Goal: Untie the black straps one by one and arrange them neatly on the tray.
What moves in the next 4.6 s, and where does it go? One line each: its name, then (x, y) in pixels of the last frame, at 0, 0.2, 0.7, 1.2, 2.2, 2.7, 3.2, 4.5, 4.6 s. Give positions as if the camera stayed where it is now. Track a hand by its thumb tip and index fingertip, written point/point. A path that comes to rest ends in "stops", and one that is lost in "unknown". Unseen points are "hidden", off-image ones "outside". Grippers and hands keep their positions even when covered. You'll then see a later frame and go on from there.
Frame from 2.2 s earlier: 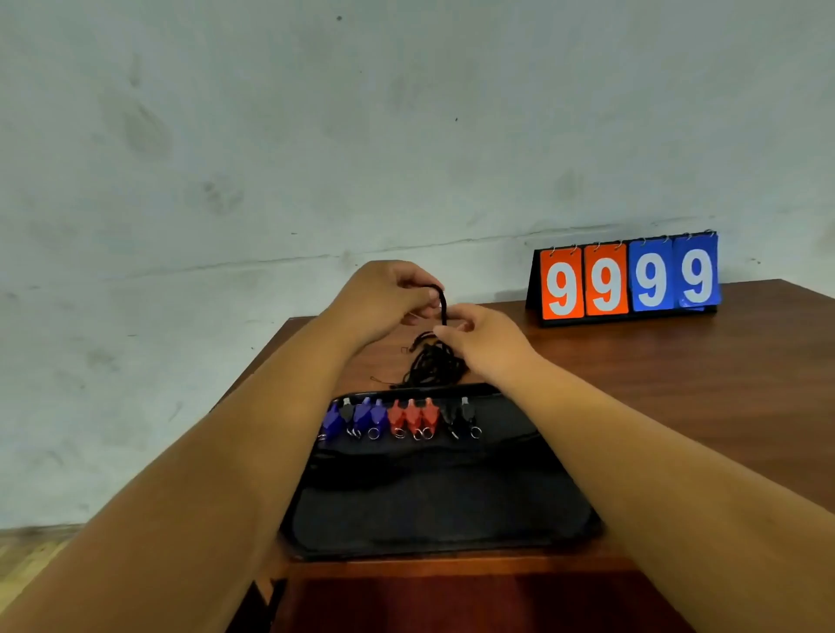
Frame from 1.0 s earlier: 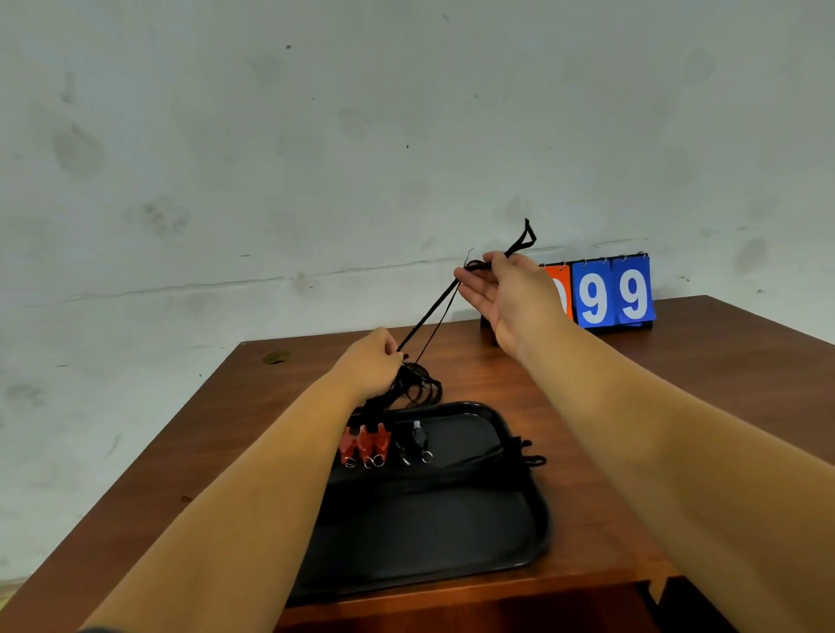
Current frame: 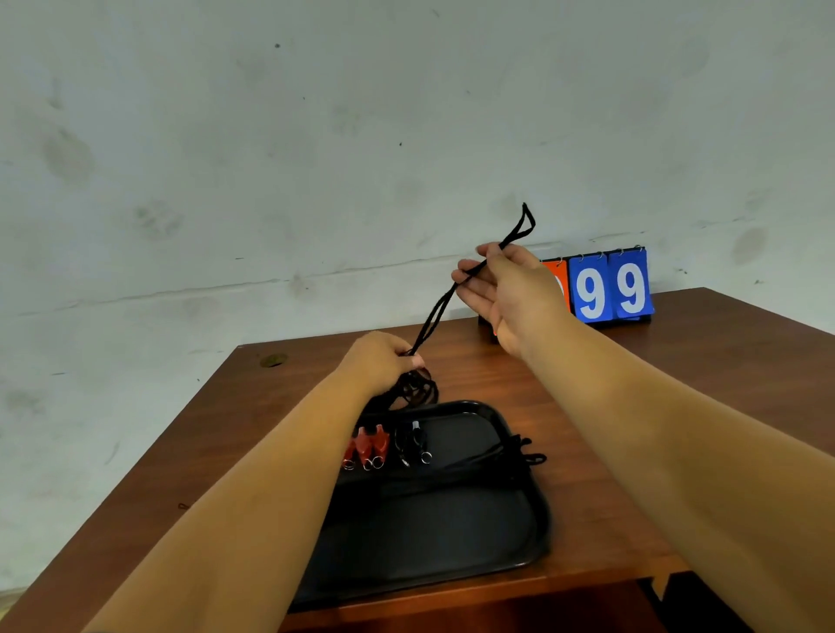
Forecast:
black strap: (463, 281) (445, 341) (410, 345) (427, 327) (446, 306) (432, 304) (417, 329) (384, 455) (380, 473)
left hand: (422, 358)/(420, 364) (393, 339)/(410, 339) (382, 346)/(390, 345) (353, 346)/(357, 349) (385, 396)/(396, 364) (427, 323)/(428, 305) (421, 374)/(436, 357) (252, 481)/(254, 480) (250, 487)/(253, 485)
right hand: (491, 252)/(476, 253) (472, 304)/(461, 305) (414, 350)/(421, 370) (479, 296)/(463, 315) (475, 267)/(454, 272) (450, 282)/(436, 295) (434, 294)/(417, 303) (499, 419)/(495, 428) (499, 425)/(502, 436)

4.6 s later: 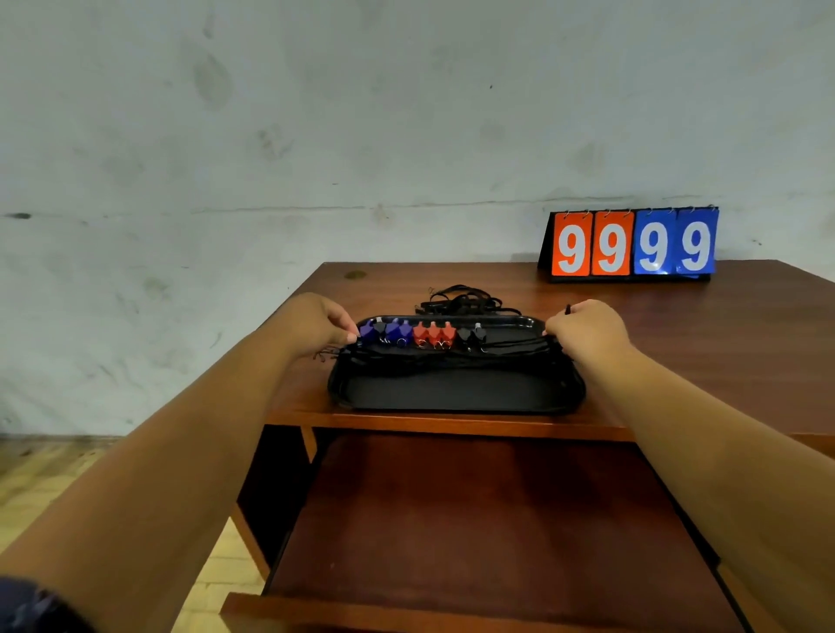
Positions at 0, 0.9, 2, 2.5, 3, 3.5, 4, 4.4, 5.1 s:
black strap: hidden hidden (466, 255) (496, 239) (542, 196) (572, 216) (555, 276) (525, 290) (467, 286)
left hand: (353, 339)/(356, 338) (412, 292)/(413, 300) (476, 214)/(478, 216) (444, 178)/(454, 178) (500, 299)/(495, 260) (565, 286)/(567, 266) (520, 259)/(529, 263) (505, 217)/(511, 217) (381, 279)/(393, 275)
right hand: (551, 325)/(552, 335) (523, 293)/(521, 308) (467, 266)/(479, 249) (487, 196)/(473, 203) (544, 124)/(527, 129) (577, 129)/(559, 134) (574, 225)/(572, 237) (531, 252)/(515, 229) (524, 276)/(515, 290)

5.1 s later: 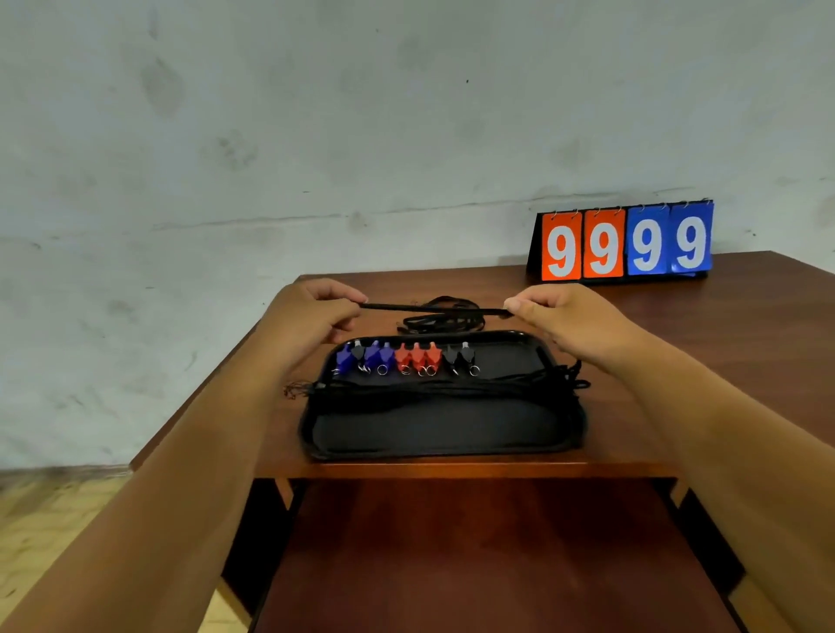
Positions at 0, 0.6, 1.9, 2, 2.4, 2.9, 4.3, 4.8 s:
black strap: (450, 311) (418, 383) hidden hidden hidden hidden hidden hidden
black strap: hidden hidden hidden hidden (460, 311) (456, 305) (383, 245) (431, 277)
left hand: (353, 307)/(366, 302) (308, 374)/(317, 374) (450, 314)/(453, 312) (443, 307)/(449, 310) (438, 319)/(452, 316) (435, 297)/(440, 290) (357, 250)/(357, 253) (437, 232)/(450, 210)
right hand: (512, 297)/(504, 312) (506, 363)/(505, 367) (483, 318)/(480, 330) (486, 317)/(482, 329) (489, 313)/(484, 326) (498, 308)/(491, 320) (482, 246)/(481, 248) (451, 222)/(454, 223)

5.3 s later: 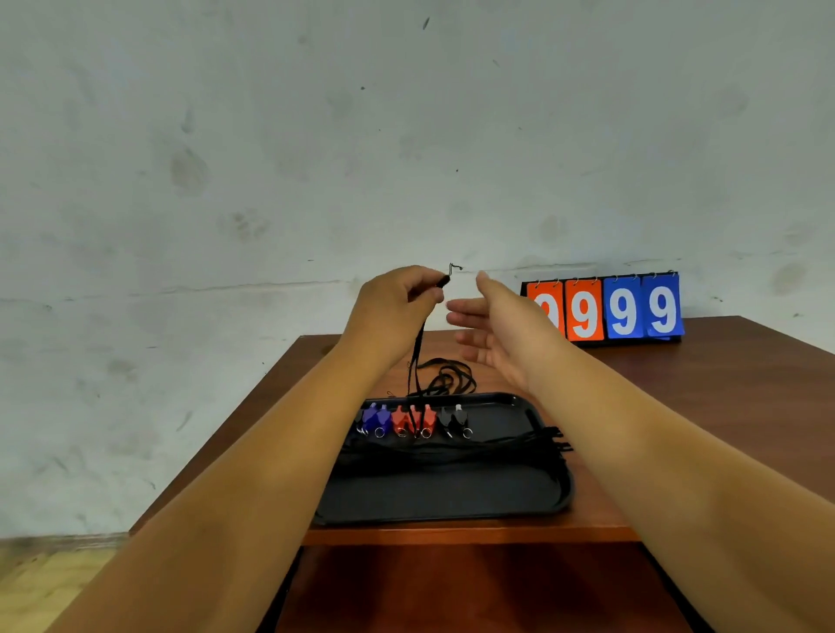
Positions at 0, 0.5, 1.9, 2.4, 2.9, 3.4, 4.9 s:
black strap: (415, 359) (429, 328) (433, 449) hidden hidden hidden hidden
black strap: hidden hidden hidden hidden (441, 383) (458, 349) (462, 360)
left hand: (438, 290)/(448, 277) (371, 293)/(368, 287) (329, 436)/(330, 427) (396, 379)/(402, 384) (415, 388)/(414, 389) (442, 329)/(446, 324) (440, 420)/(465, 401)
right hand: (475, 284)/(448, 310) (425, 327)/(414, 339) (548, 415)/(512, 424) (491, 383)/(474, 398) (490, 379)/(473, 391) (446, 349)/(444, 332) (466, 316)/(460, 321)

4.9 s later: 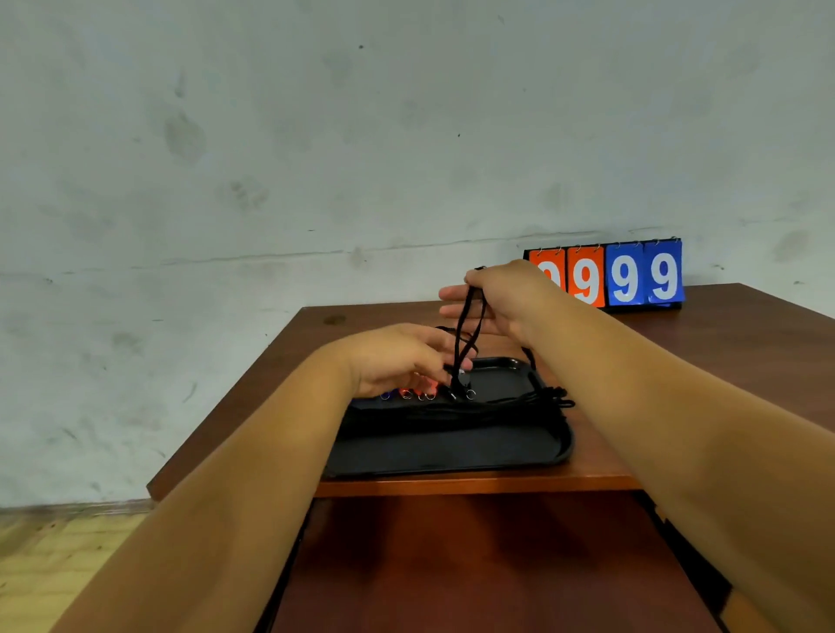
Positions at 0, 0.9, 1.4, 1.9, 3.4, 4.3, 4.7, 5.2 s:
black strap: (467, 320) (464, 348) (443, 341) (432, 390) hidden hidden hidden hidden
black strap: (456, 333) (456, 333) (456, 333) (456, 333) (468, 335) (473, 331) (464, 315) (460, 279)
left hand: (446, 378)/(469, 360) (438, 308)/(442, 306) (361, 330)/(361, 329) (318, 393)/(323, 390) (424, 324)/(425, 320) (431, 318)/(431, 320) (437, 262)/(440, 262) (367, 224)/(370, 227)
right hand: (470, 277)/(464, 282) (439, 325)/(434, 334) (481, 335)/(473, 356) (503, 379)/(499, 382) (491, 337)/(486, 349) (472, 342)/(491, 358) (444, 287)/(453, 268) (442, 262)/(435, 281)

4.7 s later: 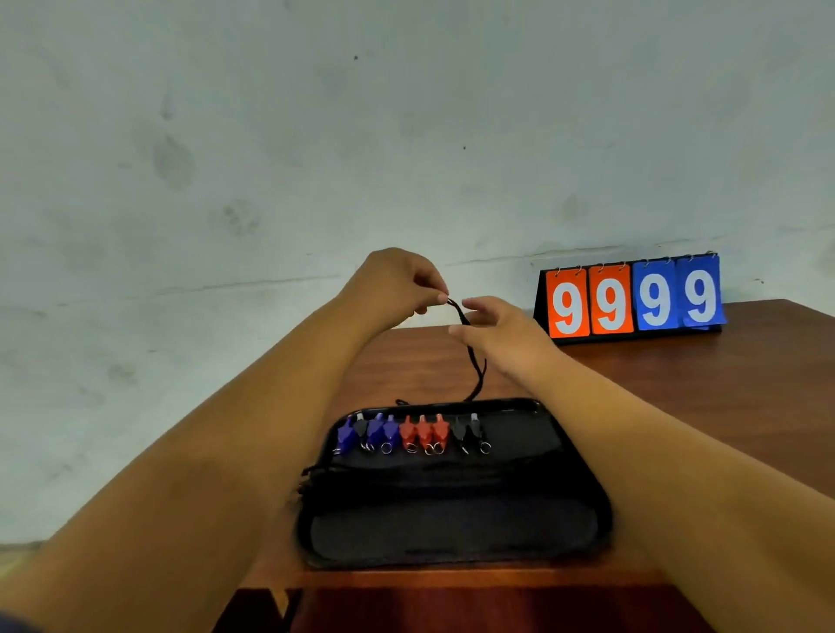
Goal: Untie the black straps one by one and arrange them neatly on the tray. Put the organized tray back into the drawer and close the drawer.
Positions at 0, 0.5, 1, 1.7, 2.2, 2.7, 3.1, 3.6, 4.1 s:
black strap: (475, 359) (468, 330) (428, 434) (433, 489) hidden hidden hidden hidden hidden
black tray: (450, 484) (450, 484) (450, 484) (450, 484) (453, 475) (455, 490) (450, 559) outside outside
left hand: (441, 296)/(445, 296) (354, 261)/(358, 264) (303, 419)/(308, 418) (311, 479)/(314, 474) (327, 442)/(300, 474) (321, 474)/(300, 489) (285, 538)/(262, 567) outside outside
right hand: (450, 325)/(461, 299) (446, 304)/(438, 325) (518, 406)/(526, 429) (535, 446)/(546, 458) (560, 437)/(579, 443) (581, 460)/(595, 465) (613, 509)/(624, 524) outside outside

